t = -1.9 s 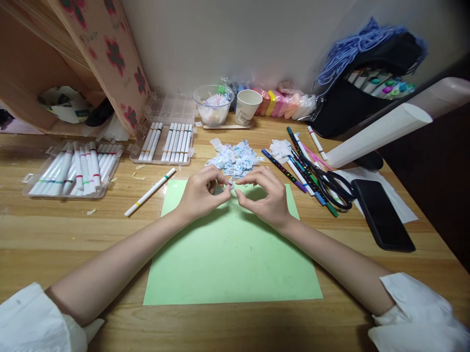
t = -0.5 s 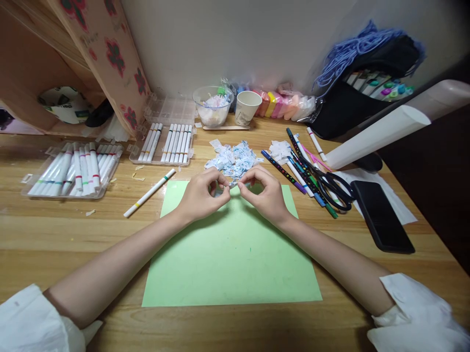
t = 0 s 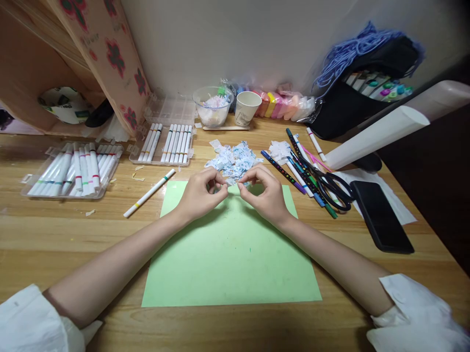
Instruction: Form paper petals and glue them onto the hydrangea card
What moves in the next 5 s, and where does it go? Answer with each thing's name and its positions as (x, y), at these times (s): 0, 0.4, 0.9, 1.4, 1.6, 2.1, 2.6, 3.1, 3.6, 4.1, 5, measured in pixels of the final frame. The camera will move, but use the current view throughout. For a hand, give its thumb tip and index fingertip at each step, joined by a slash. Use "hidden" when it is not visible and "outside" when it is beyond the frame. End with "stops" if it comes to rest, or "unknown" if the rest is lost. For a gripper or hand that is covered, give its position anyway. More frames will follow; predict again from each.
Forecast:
right hand: (239, 185)/(241, 185) (240, 185)/(240, 187) (252, 170)/(252, 167) (237, 186)/(229, 183) (238, 185)/(229, 182) (238, 185)/(229, 183) (237, 186)/(228, 183) (235, 188)/(229, 182) (236, 186)/(229, 182) (235, 188)/(228, 181) (235, 190)/(229, 185)

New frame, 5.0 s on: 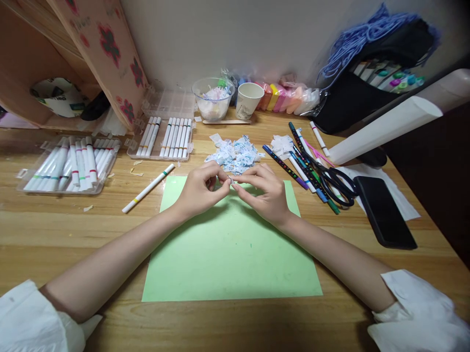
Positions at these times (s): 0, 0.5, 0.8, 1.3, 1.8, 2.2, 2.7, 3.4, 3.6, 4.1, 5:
small pale blue paper square: (232, 182) (234, 182) (233, 180) (227, 180) (210, 160) hidden hidden hidden hidden hidden hidden
small pale blue paper square: (219, 193) (219, 193) (219, 193) (219, 193) (219, 193) (219, 193) (219, 193) (232, 177) (235, 174) (234, 180) (234, 178)
left hand: (231, 182)/(226, 187) (230, 186)/(224, 190) (228, 184)/(223, 188) (222, 180)/(220, 184) (205, 158)/(211, 157) (201, 156)/(208, 157) (214, 165)/(213, 164) (217, 165)/(216, 168) (230, 175)/(230, 183) (232, 182)/(230, 185) (224, 183)/(225, 184)
right hand: (236, 185)/(229, 180) (238, 184)/(238, 188) (240, 182)/(240, 186) (243, 180)/(246, 185) (283, 145)/(279, 138) (227, 194)/(226, 190) (228, 189)/(225, 192) (235, 177)/(233, 179) (241, 175)/(240, 176) (238, 179)/(236, 182) (242, 175)/(242, 177)

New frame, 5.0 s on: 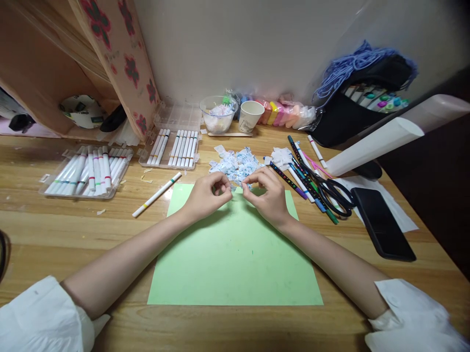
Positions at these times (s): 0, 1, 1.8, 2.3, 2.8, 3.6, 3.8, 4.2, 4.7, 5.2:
left hand: (228, 191)/(229, 192) (234, 188)/(233, 188) (236, 192)/(235, 190) (233, 190)/(232, 191) (227, 188)/(228, 189) (236, 196)/(252, 186) (241, 197)/(253, 184) (249, 174)/(249, 174) (250, 158)/(247, 161) (232, 206)/(237, 197)
right hand: (245, 184)/(245, 186) (238, 186)/(239, 190) (238, 187)/(240, 191) (238, 186)/(240, 190) (249, 175)/(250, 178) (288, 153)/(277, 155) (276, 157)/(272, 152) (278, 156)/(273, 156) (286, 159)/(282, 144) (278, 158)/(271, 161)

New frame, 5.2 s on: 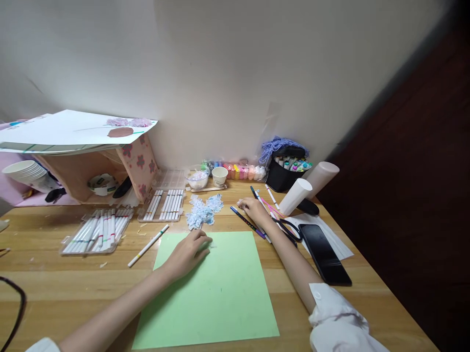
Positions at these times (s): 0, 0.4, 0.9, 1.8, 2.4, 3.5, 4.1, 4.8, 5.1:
black marker with purple end: (248, 223) (248, 223) (248, 223) (234, 234) (227, 242) (257, 247) (245, 251) (247, 252) (242, 253)
blue marker cap: (234, 209) (234, 209) (234, 209) (221, 224) (208, 236) (214, 261) (217, 264) stops
bunch of white paper squares: (242, 205) (242, 202) (227, 248) (212, 265) (205, 245) stops
left hand: (207, 250)/(212, 242) (211, 246)/(215, 249) (215, 255)/(224, 235) (209, 268)/(222, 259) (209, 248)/(212, 234) (214, 262)/(214, 266) (218, 270)/(217, 264) stops
right hand: (243, 207)/(237, 210) (242, 204)/(238, 205) (235, 210)/(233, 211) (227, 226)/(226, 228) (234, 245)/(233, 243) (239, 236)/(241, 233) (230, 247)/(229, 245) (232, 248)/(232, 248) (229, 248)/(225, 245)

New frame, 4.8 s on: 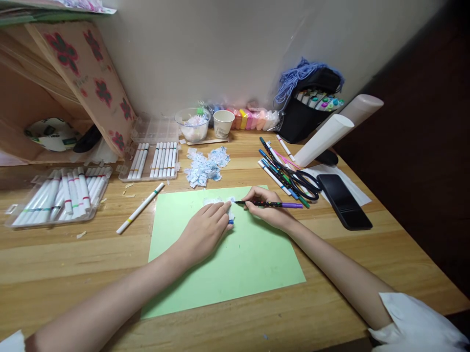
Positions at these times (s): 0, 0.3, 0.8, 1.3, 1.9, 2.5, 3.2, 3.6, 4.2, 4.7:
black marker with purple end: (269, 204) (263, 206) (261, 202) (263, 202) (265, 200) (269, 200) (271, 206) (252, 213) (257, 205) (246, 201)
blue marker cap: (231, 222) (230, 222) (231, 222) (228, 218) (227, 216) (227, 216) (228, 217) (223, 206) (223, 205) (226, 216)
small white paper square with purple marks: (231, 201) (230, 203) (229, 203) (229, 201) (231, 201) (232, 202) (230, 199) (224, 189) (217, 185) (216, 184)
left hand: (233, 227)/(227, 223) (232, 227)/(228, 224) (233, 227)/(229, 222) (231, 223)/(225, 226) (230, 221)/(225, 226) (231, 222)/(225, 225) (229, 220)/(225, 219) (225, 208)/(220, 212) (225, 209)/(221, 211) (227, 218)/(226, 220)
right hand: (245, 203)/(246, 203) (242, 204)/(236, 200) (241, 202)/(235, 199) (243, 203)/(238, 201) (245, 203)/(240, 202) (248, 203)/(246, 203) (250, 197)/(242, 195) (240, 209)/(229, 196) (242, 198)/(233, 187) (233, 194)/(224, 187)

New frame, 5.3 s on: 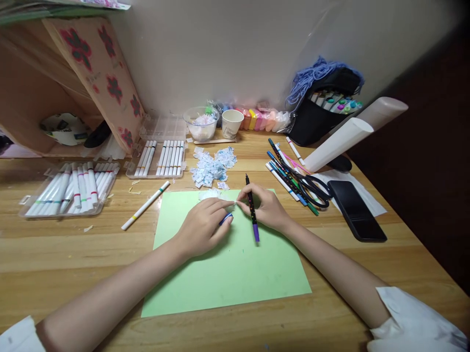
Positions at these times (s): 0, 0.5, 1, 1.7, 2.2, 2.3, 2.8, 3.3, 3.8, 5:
black marker with purple end: (252, 209) (266, 199) (266, 198) (270, 196) (270, 204) (265, 212) (263, 207) (257, 198) (256, 197) (260, 196)
small white paper square with purple marks: (231, 206) (232, 202) (234, 201) (233, 201) (232, 201) (232, 200) (239, 174) stops
right hand: (240, 204)/(240, 200) (244, 198)/(242, 198) (244, 196)/(242, 198) (248, 198)/(248, 200) (248, 195)/(240, 196) (244, 201)/(235, 204) (245, 196)/(235, 183) (241, 198)/(237, 197) (241, 199)/(236, 196) (243, 197)/(240, 196)

